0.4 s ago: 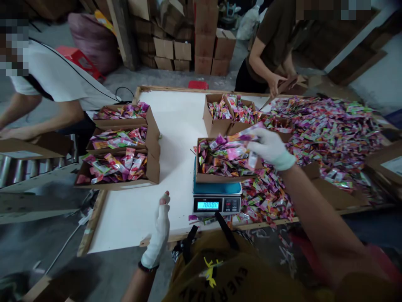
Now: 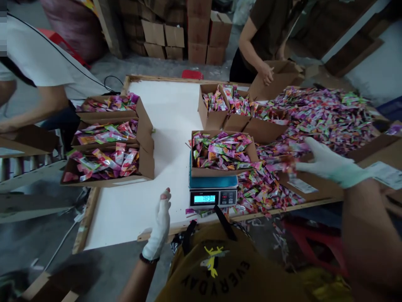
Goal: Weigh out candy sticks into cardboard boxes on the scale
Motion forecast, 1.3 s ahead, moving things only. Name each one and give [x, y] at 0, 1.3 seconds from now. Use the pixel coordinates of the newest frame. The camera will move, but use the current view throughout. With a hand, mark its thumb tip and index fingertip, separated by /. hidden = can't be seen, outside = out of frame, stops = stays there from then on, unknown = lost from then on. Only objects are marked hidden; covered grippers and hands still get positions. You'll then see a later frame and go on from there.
right hand: [291, 157]/[296, 138] [249, 130]/[251, 127]

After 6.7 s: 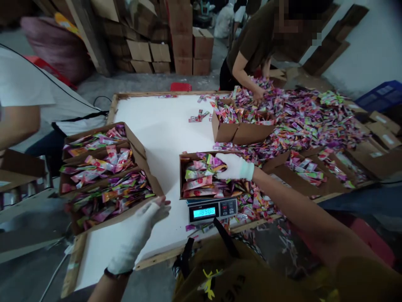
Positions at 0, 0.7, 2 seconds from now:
handful of wrapped candy sticks: [217, 165] [268, 172] hidden
left hand: [155, 195]/[160, 196] [164, 190]/[166, 184] [166, 212]/[171, 207]
right hand: [217, 175]/[215, 164] [271, 173]/[275, 160] [240, 157]/[238, 151]

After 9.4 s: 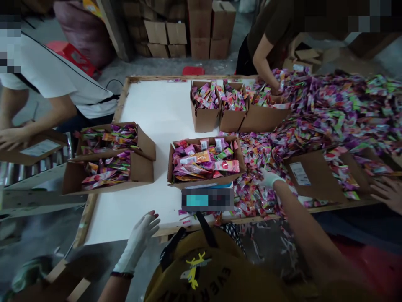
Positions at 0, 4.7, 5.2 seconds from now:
open cardboard box of candy sticks: [114, 141] hidden [112, 125]
open cardboard box of candy sticks: [108, 170] hidden [114, 153]
right hand: [255, 172]/[258, 166] [228, 154]/[228, 140] unknown

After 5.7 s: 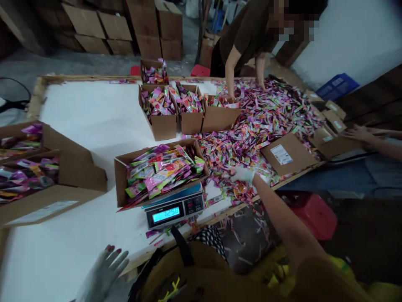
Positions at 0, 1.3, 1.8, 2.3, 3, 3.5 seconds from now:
few wrapped candy sticks: hidden hidden hidden hidden [235, 166] [185, 119]
left hand: [111, 248]/[110, 250] [113, 271]/[112, 270] [123, 254]/[124, 252] [118, 260]/[118, 257] [124, 264]/[124, 261] [117, 262]/[118, 258]

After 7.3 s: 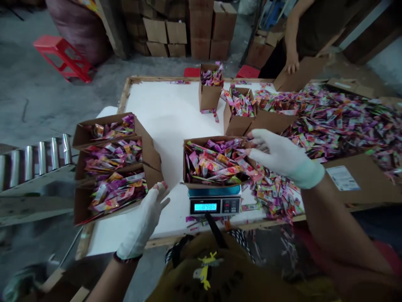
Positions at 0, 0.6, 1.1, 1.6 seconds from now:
open cardboard box of candy sticks: [112, 130] [112, 130] [110, 127] [112, 115]
open cardboard box of candy sticks: [116, 158] [116, 158] [115, 150] [117, 136]
open cardboard box of candy sticks: [118, 193] [118, 193] [119, 180] [120, 167]
handful of wrapped candy sticks: hidden [211, 169] [321, 156] hidden
left hand: [158, 186]/[163, 188] [137, 222]/[142, 224] [116, 187]/[130, 183] [132, 186]/[140, 189]
right hand: [247, 152]/[245, 138] [214, 177]/[210, 167] [301, 172]/[296, 155] [222, 165]/[223, 146]

